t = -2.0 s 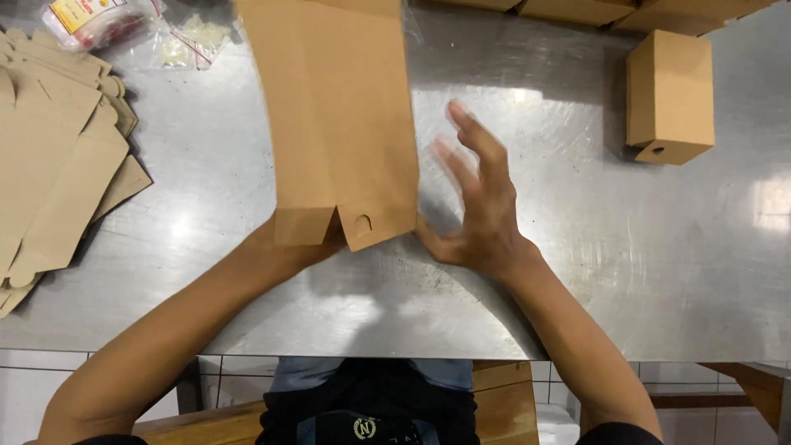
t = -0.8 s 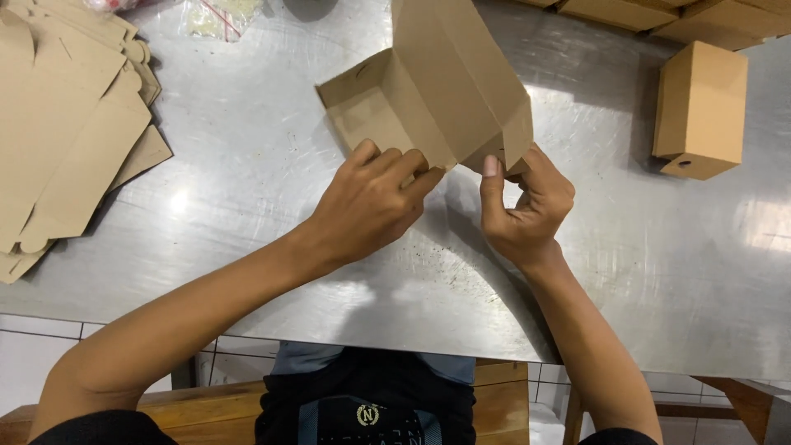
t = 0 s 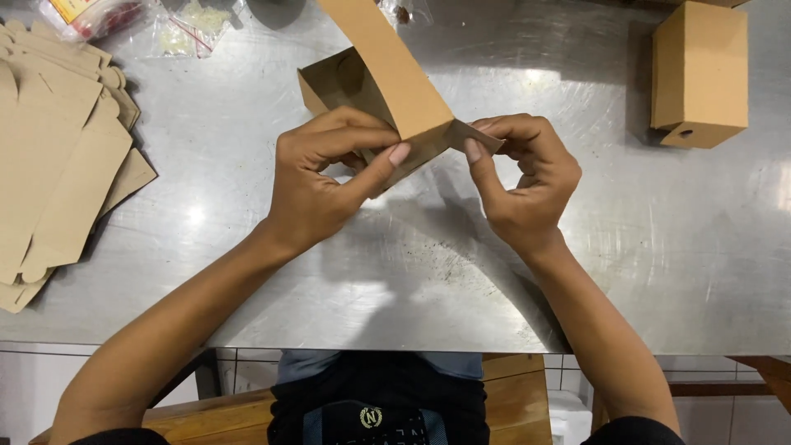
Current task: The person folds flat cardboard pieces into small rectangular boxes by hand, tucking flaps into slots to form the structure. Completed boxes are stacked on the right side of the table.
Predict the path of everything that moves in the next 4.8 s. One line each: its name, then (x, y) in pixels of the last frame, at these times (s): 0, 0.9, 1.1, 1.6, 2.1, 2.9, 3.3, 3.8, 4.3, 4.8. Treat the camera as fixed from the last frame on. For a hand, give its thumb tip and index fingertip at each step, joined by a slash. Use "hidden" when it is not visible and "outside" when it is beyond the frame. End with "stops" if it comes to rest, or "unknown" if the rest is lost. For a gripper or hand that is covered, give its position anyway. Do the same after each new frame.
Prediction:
brown cardboard box: (386, 101) (360, 106) (358, 106) (345, 109) (342, 104) (362, 97) (383, 103) (452, 111) (464, 118) (493, 125)
left hand: (402, 146)/(405, 146) (417, 176)/(414, 177) (417, 174)/(414, 176) (418, 181)/(413, 175) (412, 175)/(409, 171) (409, 172)/(391, 143) (420, 190)/(409, 161) (364, 113)/(331, 51) (369, 122)/(356, 115) (413, 179)/(413, 170)
right hand: (471, 142)/(485, 133) (434, 168)/(438, 160) (436, 166)/(438, 163) (441, 165)/(451, 161) (429, 172)/(427, 164) (415, 186)/(452, 156) (414, 186)/(467, 149) (535, 110)/(567, 52) (489, 167)/(483, 153) (451, 164)/(467, 162)

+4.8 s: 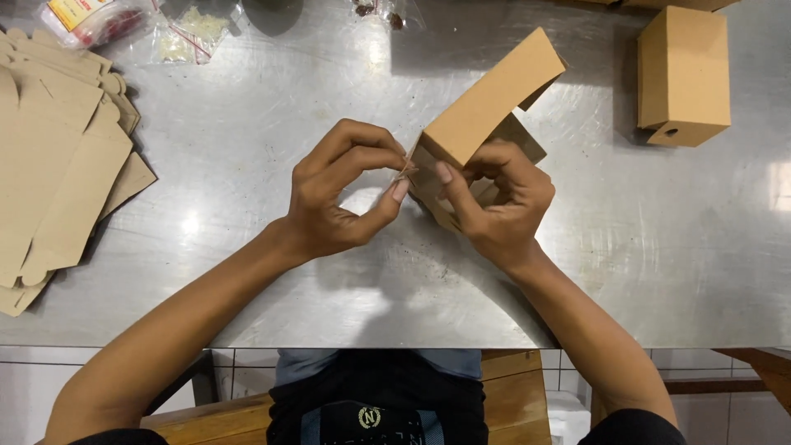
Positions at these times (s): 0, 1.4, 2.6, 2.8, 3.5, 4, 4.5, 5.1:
brown cardboard box: (484, 124) (490, 136) (418, 129) (378, 127) (366, 156) (449, 84) (443, 92) (418, 92)
left hand: (408, 177)/(408, 168) (411, 168)/(413, 159) (342, 97)/(344, 84) (307, 73)/(310, 57) (303, 121)/(293, 39) (404, 224)/(351, 62) (416, 196)/(390, 83) (410, 184)/(377, 70)
right hand: (445, 162)/(460, 160) (426, 179)/(435, 179) (403, 226)/(377, 215) (416, 251)/(386, 255) (389, 214)/(414, 153) (510, 102)/(552, 52) (470, 148)/(510, 68) (442, 169)/(472, 89)

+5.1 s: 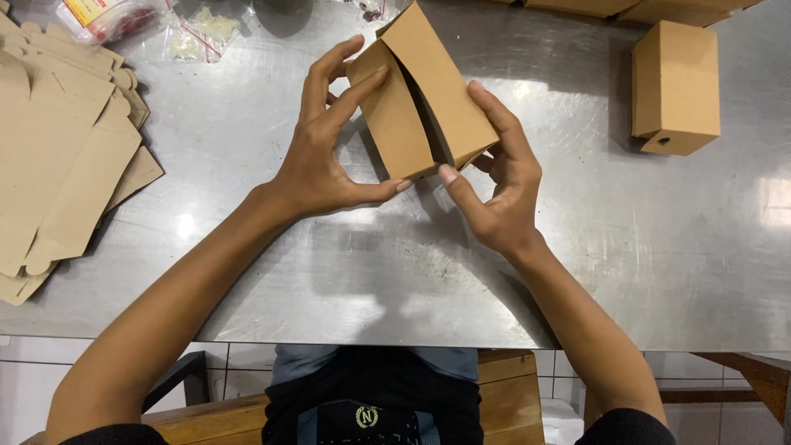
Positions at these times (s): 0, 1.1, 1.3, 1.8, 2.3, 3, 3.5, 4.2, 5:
brown cardboard box: (420, 96) (419, 127) (428, 136) (706, 55) (689, 71) stops
flat die-cut cardboard sheet: (51, 155) (51, 155) (51, 155) (51, 155) (51, 155) (51, 155) outside outside (375, 229)
left hand: (413, 182)/(386, 71) (428, 210)/(370, 125) (432, 229)/(386, 133) (433, 234)/(435, 148) (432, 217)/(432, 135) (210, 99)/(127, 15) (133, 80)/(105, 97) outside (326, 319)/(320, 284)
right hand: (446, 167)/(476, 91) (450, 148)/(451, 99) (426, 162)/(438, 92) (675, 83)/(731, 28) (665, 58)/(775, 5) (405, 184)/(394, 143) (414, 180)/(403, 142) (409, 180)/(401, 143) (455, 125)/(447, 107)

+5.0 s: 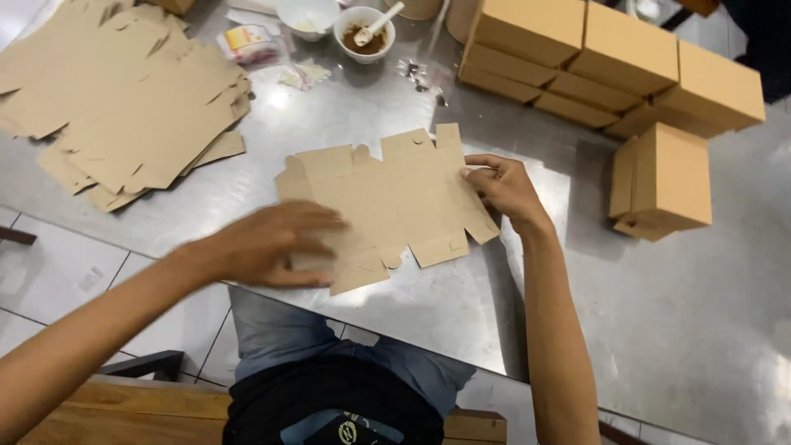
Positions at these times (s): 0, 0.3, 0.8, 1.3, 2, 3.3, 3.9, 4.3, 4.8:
flat die-cut cardboard sheet: (389, 208) (385, 193) (387, 225) (402, 188) (391, 157) (386, 153) (386, 155) (387, 153) (381, 159)
left hand: (330, 284)/(333, 258) (403, 189)/(385, 144) (434, 230)/(419, 162) (447, 197)/(435, 134) (438, 210)/(454, 136) (435, 210)/(463, 154) (442, 186)/(454, 136) (445, 163)/(434, 111) (442, 164)/(424, 120)
right hand: (467, 173)/(464, 161) (476, 176)/(480, 165) (484, 236)/(494, 247) (496, 202)/(504, 212) (444, 193)/(465, 137) (465, 161)/(484, 130) (441, 191)/(473, 131) (437, 185)/(477, 125) (441, 171)/(471, 135)

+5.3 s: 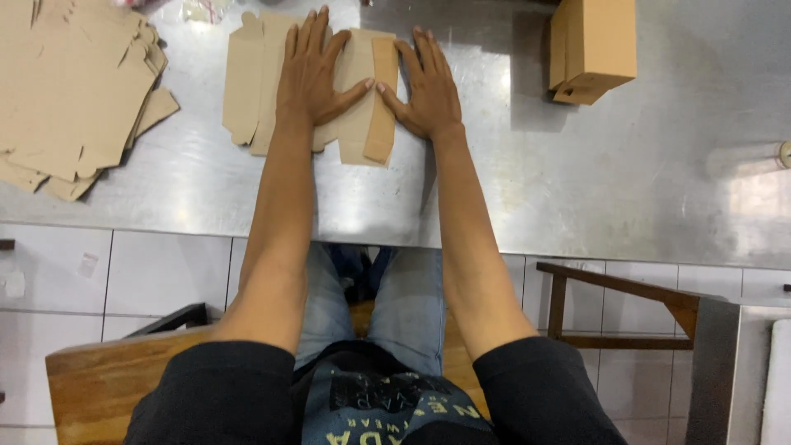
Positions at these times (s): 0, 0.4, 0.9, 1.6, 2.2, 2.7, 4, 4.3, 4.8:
flat die-cut cardboard sheet: (313, 89) (313, 87) (315, 76) (316, 71) stops
left hand: (372, 78)/(349, 33) (381, 80)/(350, 31) (384, 66)/(343, 0) (388, 78)/(392, 25) (394, 97)/(391, 36) (388, 97)/(390, 57) (383, 95)/(389, 58) stops
right hand: (377, 85)/(397, 39) (381, 80)/(397, 38) (390, 66)/(402, 32) (400, 45)/(401, 24) (398, 120)/(402, 17) (392, 106)/(399, 22) (394, 96)/(401, 24) (395, 122)/(401, 21) (396, 56)/(407, 23)

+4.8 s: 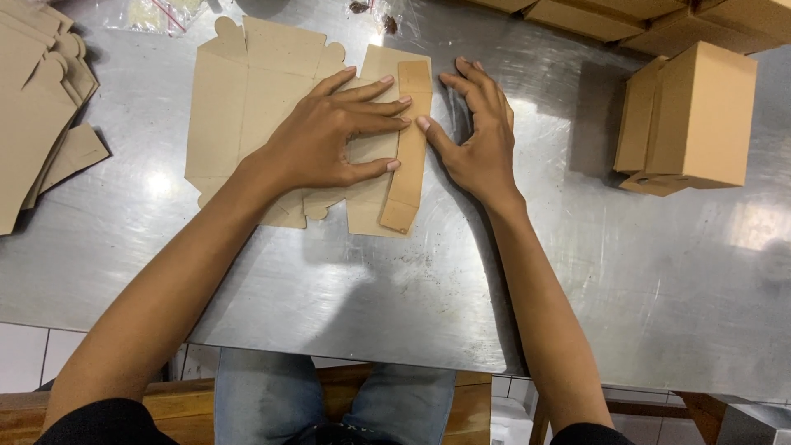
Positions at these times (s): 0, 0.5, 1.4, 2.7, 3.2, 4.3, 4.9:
flat die-cut cardboard sheet: (309, 127) (308, 125) (345, 93) (305, 123) (295, 113) (293, 126) (293, 127)
left hand: (399, 169)/(412, 121) (400, 169)/(414, 122) (375, 257)/(434, 257) outside (394, 156)/(394, 88) (388, 160)/(405, 99) (390, 160)/(408, 112)
right hand: (421, 118)/(441, 77) (429, 106)/(443, 82) (491, 101)/(511, 60) (427, 188)/(409, 190) (409, 155)/(412, 92) (418, 125)/(437, 90) (380, 191)/(410, 93)

